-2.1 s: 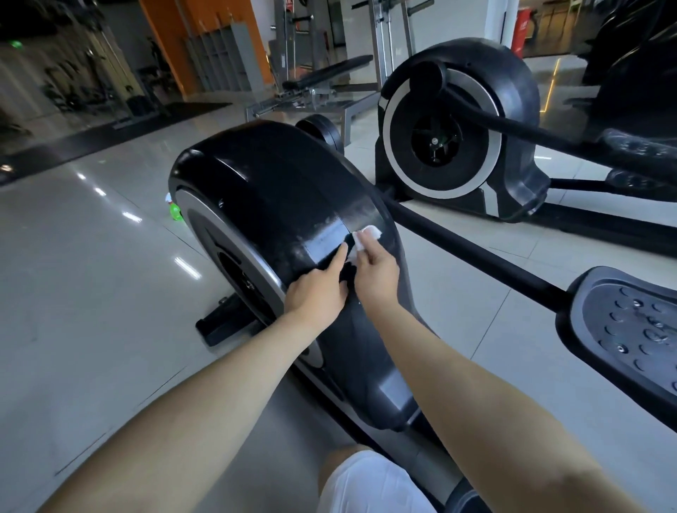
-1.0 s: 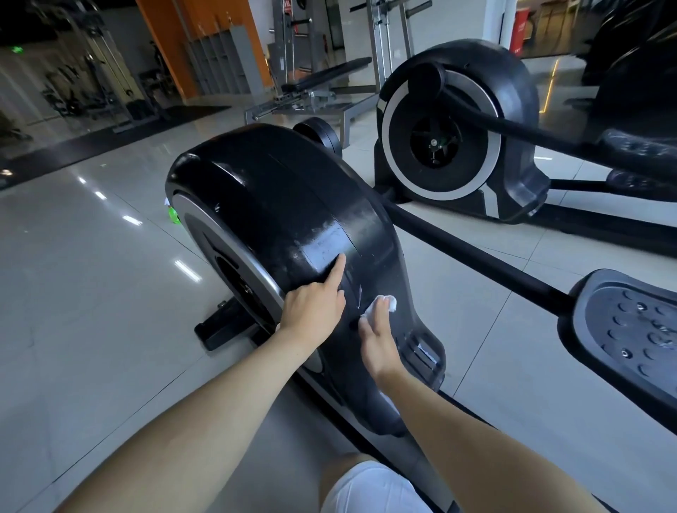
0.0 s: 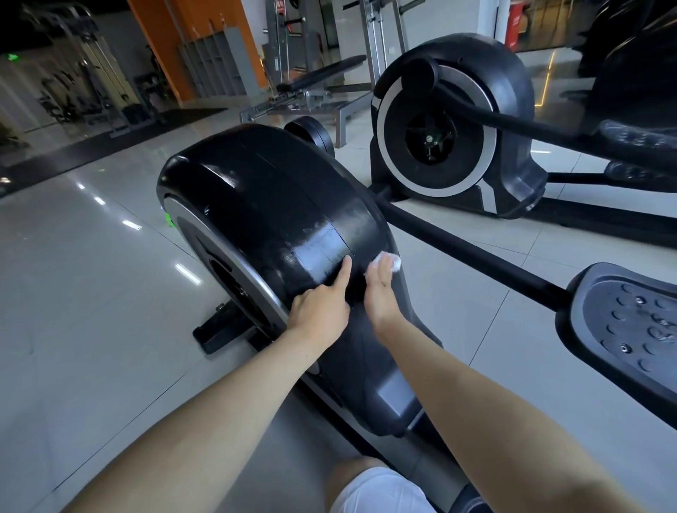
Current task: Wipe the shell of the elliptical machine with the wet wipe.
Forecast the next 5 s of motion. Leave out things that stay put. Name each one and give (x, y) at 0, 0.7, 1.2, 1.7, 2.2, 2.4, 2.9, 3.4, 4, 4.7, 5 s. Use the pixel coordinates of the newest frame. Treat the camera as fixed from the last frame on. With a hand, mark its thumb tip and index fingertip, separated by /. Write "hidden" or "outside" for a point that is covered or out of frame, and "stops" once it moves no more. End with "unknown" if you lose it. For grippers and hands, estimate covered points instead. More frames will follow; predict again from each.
crumpled white wet wipe: (387, 262) (398, 312) (339, 239) (365, 286) (366, 322) (356, 296) (354, 329) (344, 322) (332, 318) (302, 309) (274, 259)
crumpled white wet wipe: hidden hidden hidden hidden hidden hidden hidden (237, 366) (235, 365) (233, 364) (249, 360)
left hand: (338, 294)/(343, 249) (341, 298)/(348, 257) (317, 301)/(306, 254) (312, 303)/(307, 260) (309, 305)/(304, 260) (308, 306)/(305, 262) (307, 306)/(308, 262) (278, 307)/(256, 257) (280, 301)/(264, 253) (268, 308)/(235, 261) (267, 300)/(262, 281)
right hand: (365, 271)/(375, 271) (376, 302)/(375, 306) (331, 249)/(324, 260) (350, 310)/(351, 287) (347, 332)/(359, 313) (337, 309)/(353, 284) (339, 324)/(352, 309) (325, 323)/(340, 304) (307, 337)/(323, 302) (300, 343)/(277, 322) (275, 296)/(254, 276)

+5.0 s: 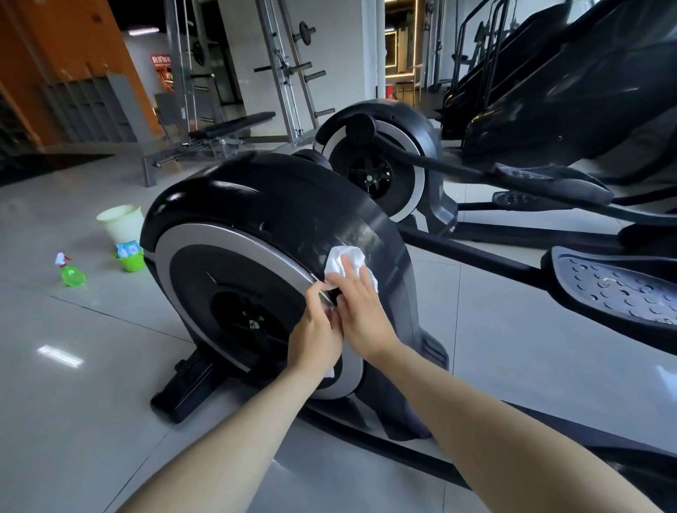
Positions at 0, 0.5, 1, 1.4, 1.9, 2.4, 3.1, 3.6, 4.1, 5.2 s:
crumpled white wet wipe: (347, 264) (394, 304) (397, 335) (395, 312) (398, 333) (403, 375) (403, 365) (414, 404) (419, 412) (438, 377)
crumpled white wet wipe: (330, 372) (336, 380) (339, 386) (342, 396) (353, 428) (358, 436) (364, 446) (368, 453) (377, 462) hidden
left hand: (335, 309)/(330, 290) (354, 309)/(343, 336) (358, 311)/(359, 344) (361, 321)/(358, 361) (372, 361)/(364, 386) (377, 371)/(367, 404) (378, 371)/(374, 409) (385, 384)/(381, 412) (393, 393)/(383, 430) (421, 398)/(420, 390)
right hand: (352, 300)/(326, 284) (389, 318)/(384, 307) (390, 344)/(391, 345) (376, 327)/(378, 319) (398, 345)/(394, 330) (391, 379)/(402, 362) (396, 368)/(398, 354) (405, 424)/(407, 392) (401, 439)/(414, 399) (427, 381)/(418, 383)

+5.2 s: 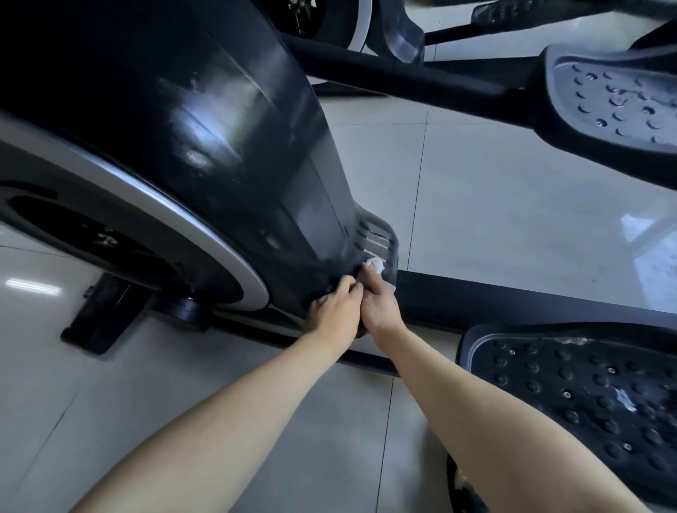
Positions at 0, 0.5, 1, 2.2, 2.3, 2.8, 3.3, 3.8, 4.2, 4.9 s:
crumpled white wet wipe: (376, 268) (391, 270) (395, 287) (285, 161) (267, 141) (290, 179) (291, 112) (344, 161) (355, 197) (320, 263)
crumpled white wet wipe: hidden hidden hidden (265, 343) (271, 337) (265, 334) (319, 294) (308, 223) (341, 319) (327, 311)
left hand: (353, 297)/(355, 286) (341, 301)/(359, 273) (342, 302)/(358, 276) (288, 261)/(290, 249) (280, 255)/(285, 247) (278, 252)/(291, 239) (317, 240)/(322, 241) (349, 242)/(351, 252) (320, 266)/(340, 268) (309, 301)/(331, 293)
right hand: (361, 275)/(351, 278) (369, 273)/(367, 275) (383, 287)/(392, 279) (264, 148)/(258, 189) (250, 137)/(254, 171) (289, 183)/(279, 165) (286, 134)/(263, 116) (331, 171)/(316, 172) (343, 202)/(333, 201) (331, 259)/(329, 255)

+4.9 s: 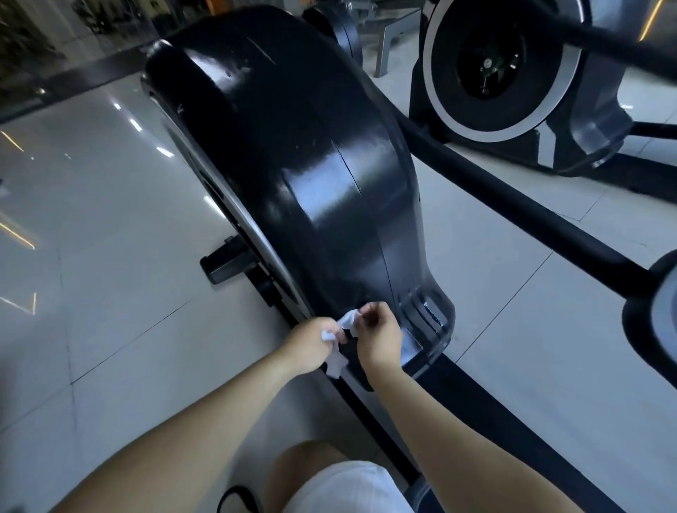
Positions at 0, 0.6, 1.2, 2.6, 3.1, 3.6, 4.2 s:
crumpled white wet wipe: (351, 319) (364, 306) (382, 335) (432, 347) (458, 330) (429, 291) (447, 290)
left hand: (329, 343)/(344, 348) (330, 326)/(349, 316) (346, 343)/(373, 327) (390, 347)/(410, 325) (400, 339)/(416, 319) (408, 324)/(422, 304) (411, 317)/(439, 304)
right hand: (363, 321)/(360, 318) (372, 294)/(368, 291) (390, 338)/(384, 326) (429, 348)/(438, 329) (436, 341)/(443, 323) (429, 286)/(426, 275) (434, 298)/(428, 286)

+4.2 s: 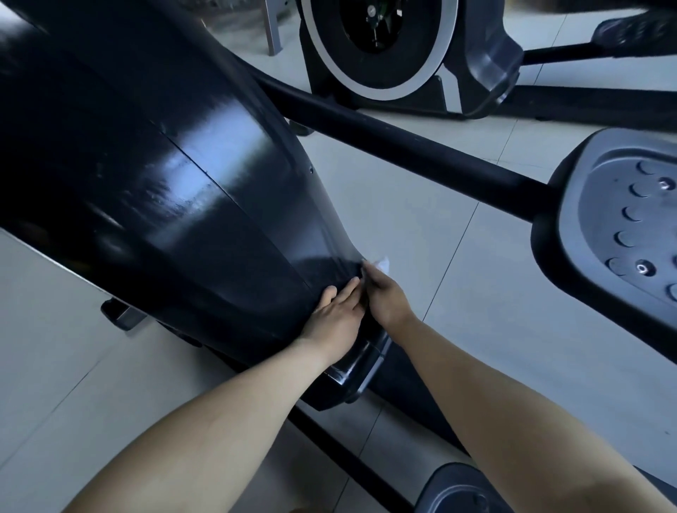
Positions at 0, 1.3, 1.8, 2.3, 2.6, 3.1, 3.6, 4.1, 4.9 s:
crumpled white wet wipe: (379, 268) (281, 242) (282, 240) (205, 154) (304, 255) (320, 194) (356, 226) (388, 306) (318, 271)
crumpled white wet wipe: hidden (261, 307) (252, 283) (234, 281) (257, 289) (305, 289) hidden hidden (288, 340)
left hand: (343, 311)/(372, 287) (237, 299)/(264, 274) (214, 283)/(245, 266) (207, 256)/(238, 247) (221, 284)/(255, 255) (300, 251)/(314, 207) (335, 279)/(341, 254) (333, 332)/(342, 319) (286, 274)/(292, 272)
right hand: (366, 281)/(358, 268) (296, 253)/(277, 260) (278, 242)/(275, 225) (213, 175)/(188, 147) (305, 272)/(302, 250) (318, 203)/(313, 186) (340, 238)/(322, 223) (387, 315)/(380, 312) (328, 281)/(325, 268)

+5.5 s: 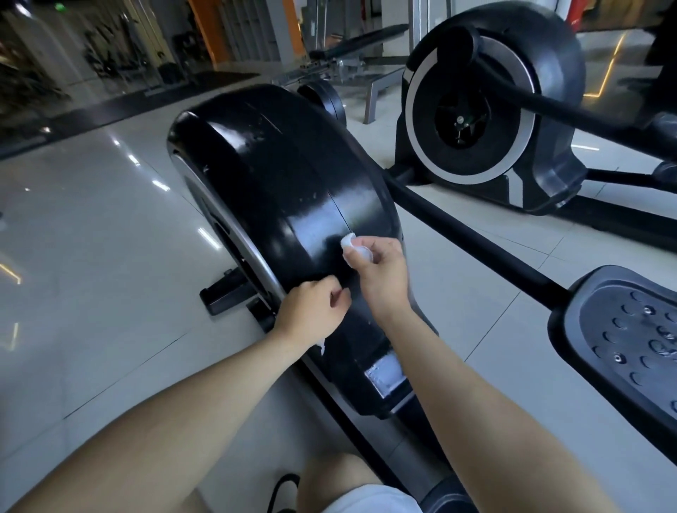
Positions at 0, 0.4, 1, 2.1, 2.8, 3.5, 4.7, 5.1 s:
crumpled white wet wipe: (355, 249) (359, 278) (354, 274) (378, 368) (404, 315) (370, 160) outside outside
crumpled white wet wipe: (320, 346) (317, 343) (319, 362) (318, 418) (364, 373) (292, 259) outside outside
left hand: (345, 290)/(329, 304) (335, 285)/(329, 298) (342, 312)/(350, 311) (336, 382)/(344, 378) (381, 336)/(386, 306) (314, 216)/(328, 205) outside outside
right hand: (347, 245)/(349, 247) (356, 282)/(353, 282) (355, 278)/(349, 278) (367, 389)/(356, 390) (401, 319)/(398, 316) (350, 169)/(356, 158) outside outside

